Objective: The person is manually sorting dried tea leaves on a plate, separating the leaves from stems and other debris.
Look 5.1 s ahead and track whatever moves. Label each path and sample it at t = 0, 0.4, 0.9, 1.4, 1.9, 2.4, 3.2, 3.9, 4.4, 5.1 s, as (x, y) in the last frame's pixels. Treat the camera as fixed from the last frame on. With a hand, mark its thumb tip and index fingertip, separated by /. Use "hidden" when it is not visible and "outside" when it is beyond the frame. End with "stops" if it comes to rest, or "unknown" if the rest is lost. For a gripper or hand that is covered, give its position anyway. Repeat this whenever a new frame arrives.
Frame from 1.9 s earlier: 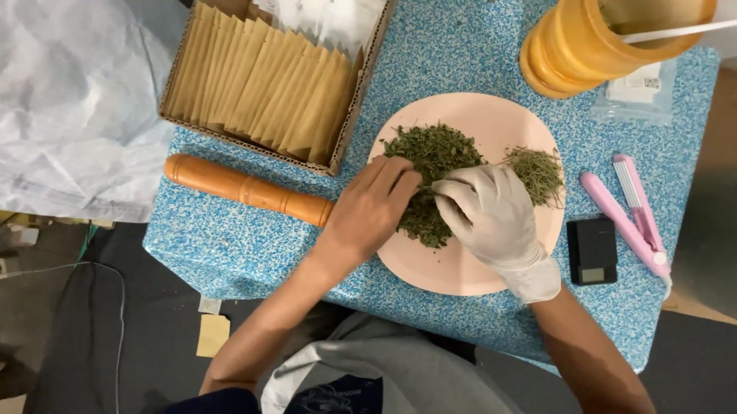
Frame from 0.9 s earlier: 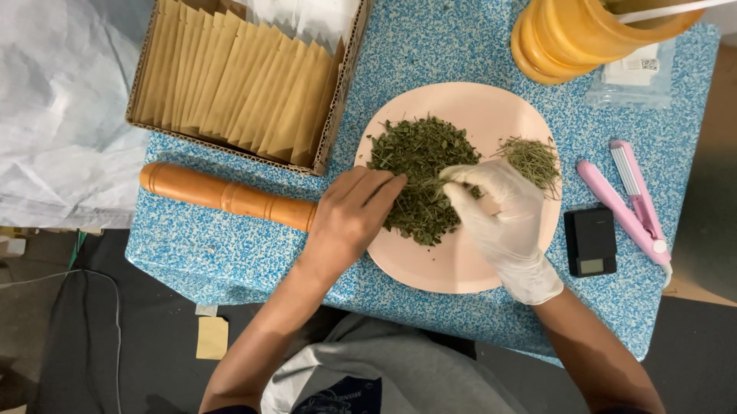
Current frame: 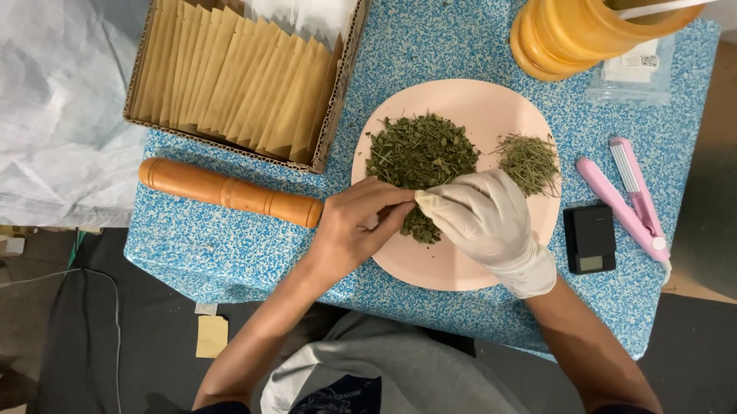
thin dried tea stem: (415, 197) (417, 196) (424, 190) (437, 187) (430, 199) (544, 141) hidden hidden hidden hidden
left hand: (410, 203)/(421, 193) (403, 199)/(416, 188) (424, 221)/(415, 187) (376, 183)/(403, 159) (403, 201)/(414, 194) (401, 191)/(408, 181) (389, 180)/(397, 170) (404, 193)/(412, 186) (390, 190)/(413, 180) (416, 199)/(426, 190)
right hand: (421, 196)/(423, 197) (431, 203)/(431, 197) (429, 207)/(435, 186) (445, 190)/(446, 183) (460, 195)/(441, 197) (559, 148)/(557, 140) (499, 159)/(496, 152) (481, 166)/(475, 169) (567, 134)/(568, 116) (444, 191)/(450, 187)

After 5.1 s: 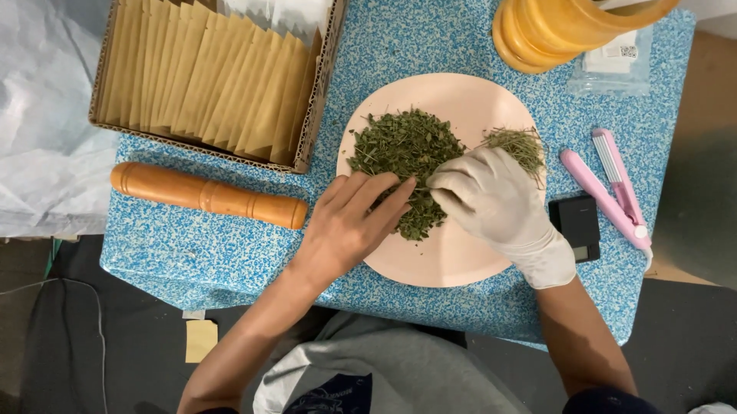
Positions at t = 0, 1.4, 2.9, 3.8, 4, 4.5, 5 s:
thin dried tea stem: (420, 190) (406, 204) (405, 200) (544, 136) (545, 137) hidden hidden
left hand: (401, 199)/(411, 189) (401, 207)/(408, 204) (393, 202)/(400, 201) (539, 136)/(528, 143) (523, 137)/(539, 135) (518, 123)/(530, 137) (513, 135)/(525, 141)
right hand: (430, 189)/(435, 184) (405, 211)/(408, 196) (435, 188)/(427, 182) (655, 188)/outside (661, 191)/outside (644, 184)/outside (635, 177)/outside

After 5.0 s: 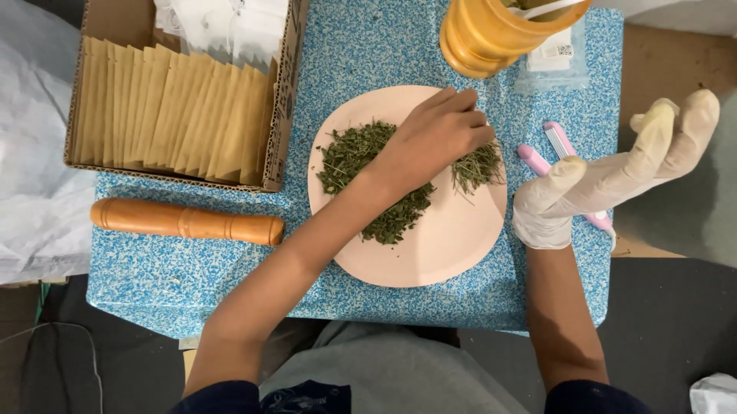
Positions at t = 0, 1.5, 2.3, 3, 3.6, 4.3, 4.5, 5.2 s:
thin dried tea stem: hidden hidden hidden (370, 205) (371, 221) (366, 225) (372, 232) (490, 140)
left hand: (467, 135)/(478, 140) (424, 83)/(462, 66) (345, 206)/(354, 188) (361, 215)/(367, 210) (359, 223)/(370, 222) (352, 230)/(359, 227) (356, 236)/(363, 234) (380, 248)/(378, 223)
right hand: (562, 162)/(652, 104) (471, 131)/(463, 135) (388, 191)/(391, 181) (379, 204)/(381, 199) (369, 227)/(364, 203) (370, 231)/(364, 209) (373, 233)/(364, 221) (492, 151)/(499, 139)

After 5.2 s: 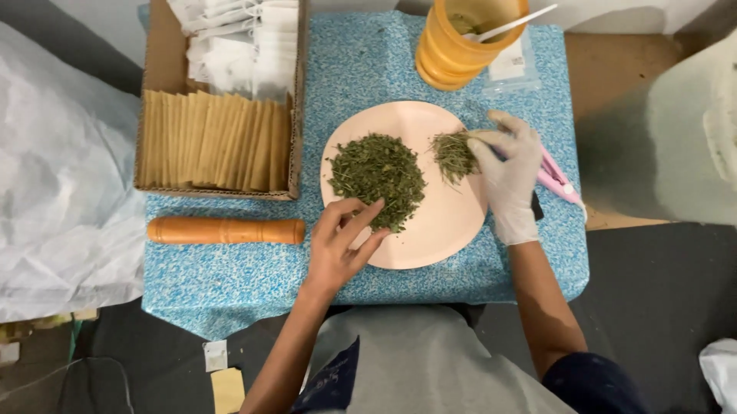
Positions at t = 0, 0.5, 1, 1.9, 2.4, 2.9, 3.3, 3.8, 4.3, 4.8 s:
short dried tea stem: hidden hidden hidden hidden hidden (376, 169) (361, 204) (358, 205) (354, 208) hidden
left hand: (386, 223)/(382, 202) (373, 216)/(378, 202) (361, 203)/(362, 193) (358, 205)/(360, 199) (360, 210)/(363, 204) (359, 209)/(363, 204) (357, 207)/(354, 200) (353, 205)/(354, 201) (344, 202)/(348, 201) (336, 212)/(341, 207)
right hand: (466, 143)/(470, 132) (467, 154)/(478, 133) (399, 169)/(392, 165) (365, 201)/(372, 192) (374, 146)/(371, 139) (378, 171)/(379, 163) (368, 202)/(364, 195) (359, 210)/(358, 204) (362, 213)/(358, 204) (368, 184)/(362, 186)

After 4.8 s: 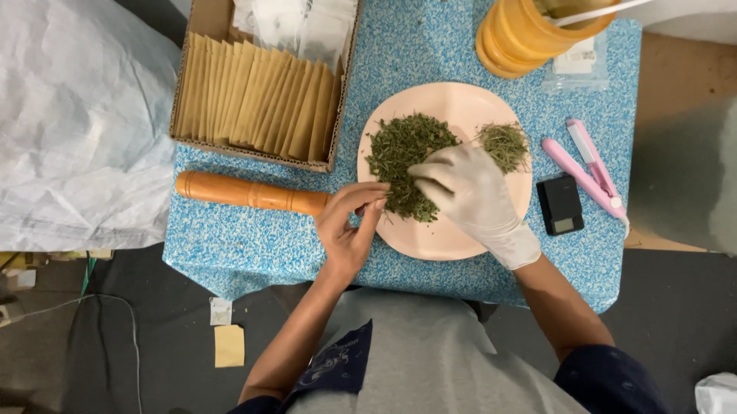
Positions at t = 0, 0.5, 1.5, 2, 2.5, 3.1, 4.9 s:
left hand: (381, 195)/(387, 190) (359, 196)/(366, 193) (379, 194)/(383, 189) (410, 188)/(419, 183) (537, 136)/(536, 136) (532, 132)/(531, 136) unknown
right hand: (415, 168)/(408, 170) (376, 225)/(393, 226) (505, 156)/(498, 152) (541, 129)/(531, 127) (615, 143)/(611, 126) (632, 150)/(639, 126) (433, 147)/(443, 140)

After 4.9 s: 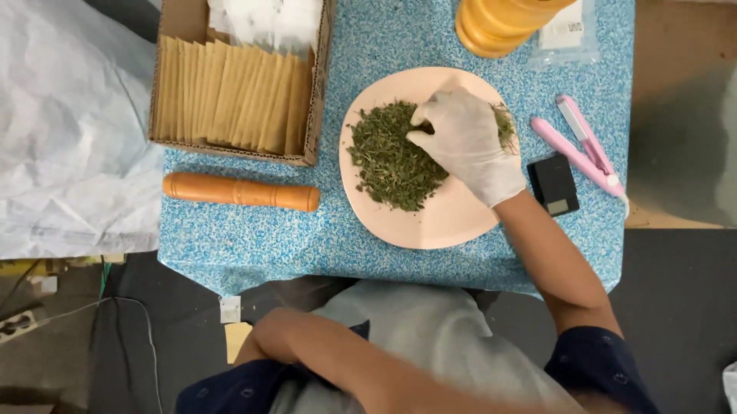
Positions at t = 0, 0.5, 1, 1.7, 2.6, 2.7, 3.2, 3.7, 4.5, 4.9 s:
dried tea sprig with leaves: hidden (418, 161) (415, 172) (403, 181) (403, 185) (407, 184) (406, 186) (413, 185) (491, 121) hidden
right hand: (408, 134)/(419, 126) (424, 165)/(419, 156) (418, 178)/(420, 169) (405, 185)/(408, 175) (412, 191)/(419, 192) (417, 188)/(421, 192) (416, 191)/(416, 192) (421, 185)/(426, 193) (497, 124)/(496, 131) (503, 134)/(512, 114)

